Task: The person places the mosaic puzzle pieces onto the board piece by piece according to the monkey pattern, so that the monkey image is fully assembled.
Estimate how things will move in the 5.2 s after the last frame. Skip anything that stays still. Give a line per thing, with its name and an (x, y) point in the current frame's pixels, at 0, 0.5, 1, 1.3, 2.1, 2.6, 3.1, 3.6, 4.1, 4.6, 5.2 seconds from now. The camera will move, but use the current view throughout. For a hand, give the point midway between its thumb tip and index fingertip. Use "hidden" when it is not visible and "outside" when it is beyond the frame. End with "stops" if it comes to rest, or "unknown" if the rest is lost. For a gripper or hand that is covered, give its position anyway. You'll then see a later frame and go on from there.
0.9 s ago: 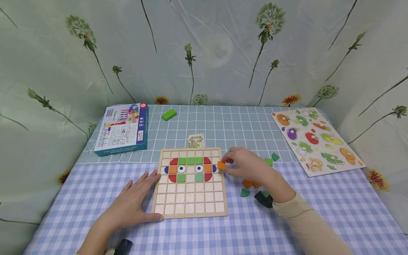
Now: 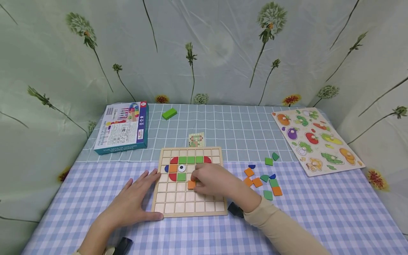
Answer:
orange square tile: (249, 172) (249, 172) (249, 172) (249, 172) (249, 172) (249, 172) (250, 172) (248, 171) (243, 168) (230, 166) (208, 169)
right hand: (192, 187) (191, 188) (191, 188) (195, 185) (249, 168) (251, 175) (249, 174) (248, 173) (245, 170) (231, 169) (211, 172)

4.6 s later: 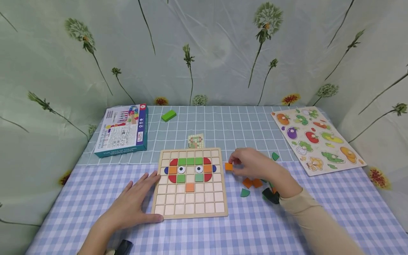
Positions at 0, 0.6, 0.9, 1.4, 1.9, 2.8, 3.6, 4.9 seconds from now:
orange square tile: (229, 166) (207, 170) (196, 175) (183, 184) (181, 187) stops
right hand: (231, 170) (210, 173) (198, 177) (185, 185) (184, 188) (183, 189) (181, 189) (250, 181)

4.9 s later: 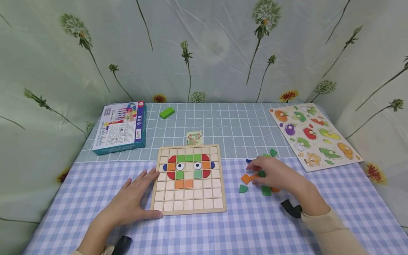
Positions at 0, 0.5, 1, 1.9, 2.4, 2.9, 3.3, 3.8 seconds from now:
orange square tile: (246, 178) (246, 179) (244, 177) (212, 182) (193, 191) (189, 194) stops
right hand: (248, 178) (245, 182) (243, 181) (210, 185) (192, 195) (187, 197) stops

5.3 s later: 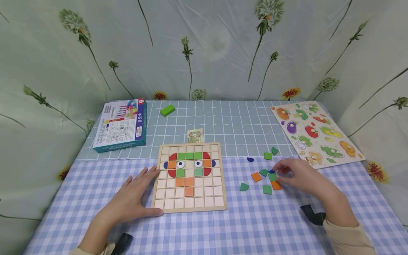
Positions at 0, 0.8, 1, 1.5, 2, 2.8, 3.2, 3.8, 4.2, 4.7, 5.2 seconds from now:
green square tile: (272, 177) (272, 176) (272, 176) (272, 177) (271, 176) (271, 175) (272, 175) (261, 172) (231, 174) (191, 186) (181, 191)
right hand: (274, 179) (272, 180) (272, 180) (272, 181) (271, 180) (273, 180) (273, 180) (261, 178) (231, 178) (192, 189) (180, 194)

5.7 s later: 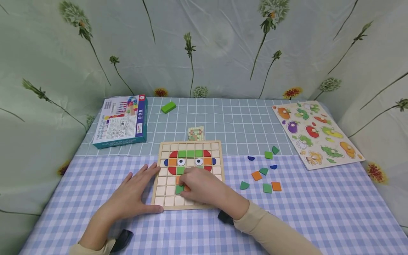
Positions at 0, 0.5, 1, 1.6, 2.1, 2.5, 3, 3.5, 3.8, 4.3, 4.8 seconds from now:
orange square tile: (256, 176) (256, 176) (256, 176) (256, 176) (256, 176) (257, 176) (257, 175) (253, 173) (242, 175) (217, 186) (197, 194)
right hand: (179, 192) (179, 193) (193, 182) (234, 164) (258, 174) (256, 180) (256, 179) (253, 177) (241, 179) (216, 189) (197, 197)

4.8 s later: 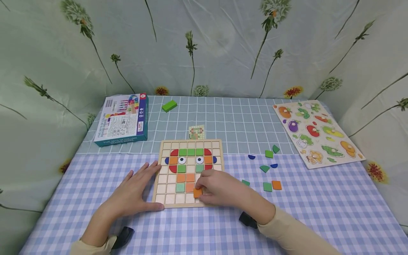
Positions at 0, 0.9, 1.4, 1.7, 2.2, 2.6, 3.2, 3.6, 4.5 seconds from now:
orange square tile: (198, 193) (189, 196) stops
right hand: (197, 195) (187, 199) (188, 202) (190, 201) (189, 201) (189, 201) (208, 185) (250, 162) (269, 157)

